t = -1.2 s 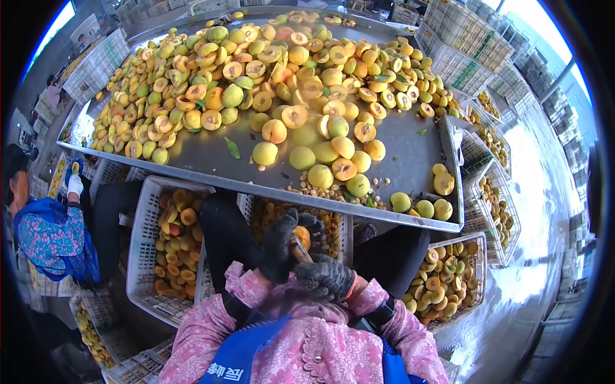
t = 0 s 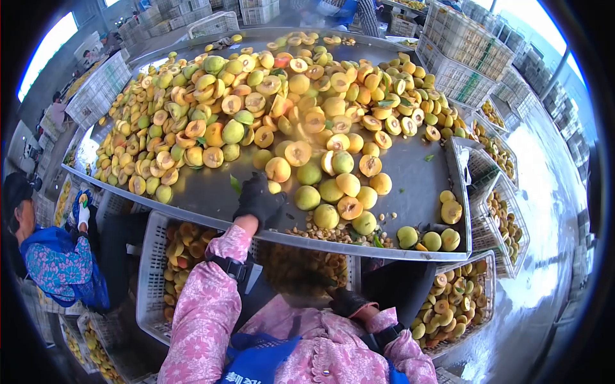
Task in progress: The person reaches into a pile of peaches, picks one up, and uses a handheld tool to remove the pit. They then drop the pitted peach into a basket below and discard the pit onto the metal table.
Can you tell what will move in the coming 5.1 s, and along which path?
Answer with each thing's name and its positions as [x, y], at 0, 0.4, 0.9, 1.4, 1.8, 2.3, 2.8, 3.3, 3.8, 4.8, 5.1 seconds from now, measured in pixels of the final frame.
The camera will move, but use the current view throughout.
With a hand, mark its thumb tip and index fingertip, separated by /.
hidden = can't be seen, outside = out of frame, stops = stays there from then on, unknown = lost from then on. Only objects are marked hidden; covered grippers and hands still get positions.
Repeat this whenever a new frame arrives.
yellow peach half: [273, 186] [260, 213] [287, 262] [298, 273] [301, 280] [305, 282] [306, 289] [304, 280] [218, 265] hidden hidden
red-blushed peach half: [278, 170] [278, 170] [278, 170] [278, 170] [278, 170] [278, 170] [278, 170] [278, 170] [278, 170] [311, 231] [325, 265]
wooden-handled pitting tool: hidden [341, 282] [315, 279] [311, 279] [312, 286] [315, 294] [311, 300] [305, 296] [319, 275] [347, 230] [341, 246]
left hand: [282, 194]/[267, 178] [254, 208]/[265, 198] [293, 260]/[295, 235] [309, 274]/[304, 248] [307, 263]/[315, 256] [298, 263]/[313, 262] [306, 272]/[318, 277] [296, 265]/[311, 263] [217, 254]/[219, 245] [315, 251]/[315, 209] [331, 284]/[333, 247]
right hand: [330, 303]/[326, 287] [337, 297]/[335, 291] [320, 302]/[318, 283] [314, 303]/[313, 280] [309, 305]/[307, 285] [318, 315]/[309, 289] [309, 323]/[300, 310] [306, 318]/[298, 314] [323, 309]/[320, 295] [332, 264]/[330, 244] [341, 261]/[324, 250]

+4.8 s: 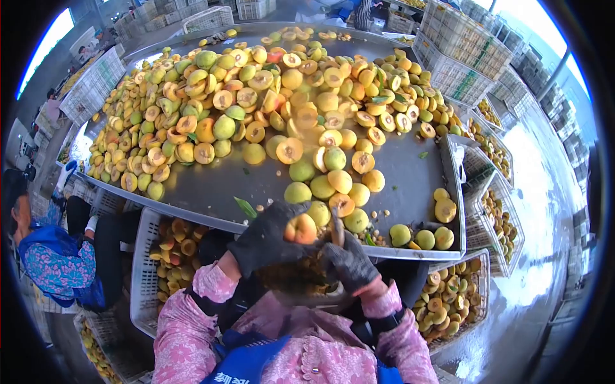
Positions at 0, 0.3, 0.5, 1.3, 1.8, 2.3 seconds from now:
red-blushed peach half: [301, 229] [315, 266] [316, 270] [303, 278] [306, 282] [307, 285]
wooden-handled pitting tool: [337, 228] [331, 245] [331, 250] [332, 257] [339, 268] [337, 271]
left hand: [304, 250]/[305, 206] [320, 284]/[321, 246] [323, 282]/[320, 249] [281, 265]/[298, 245] [313, 303]/[304, 257] [315, 306]/[304, 260]
right hand: [321, 263]/[320, 242] [330, 261]/[314, 249] [329, 269]/[312, 256] [309, 299]/[309, 251] [306, 304]/[316, 253] [300, 303]/[315, 253]

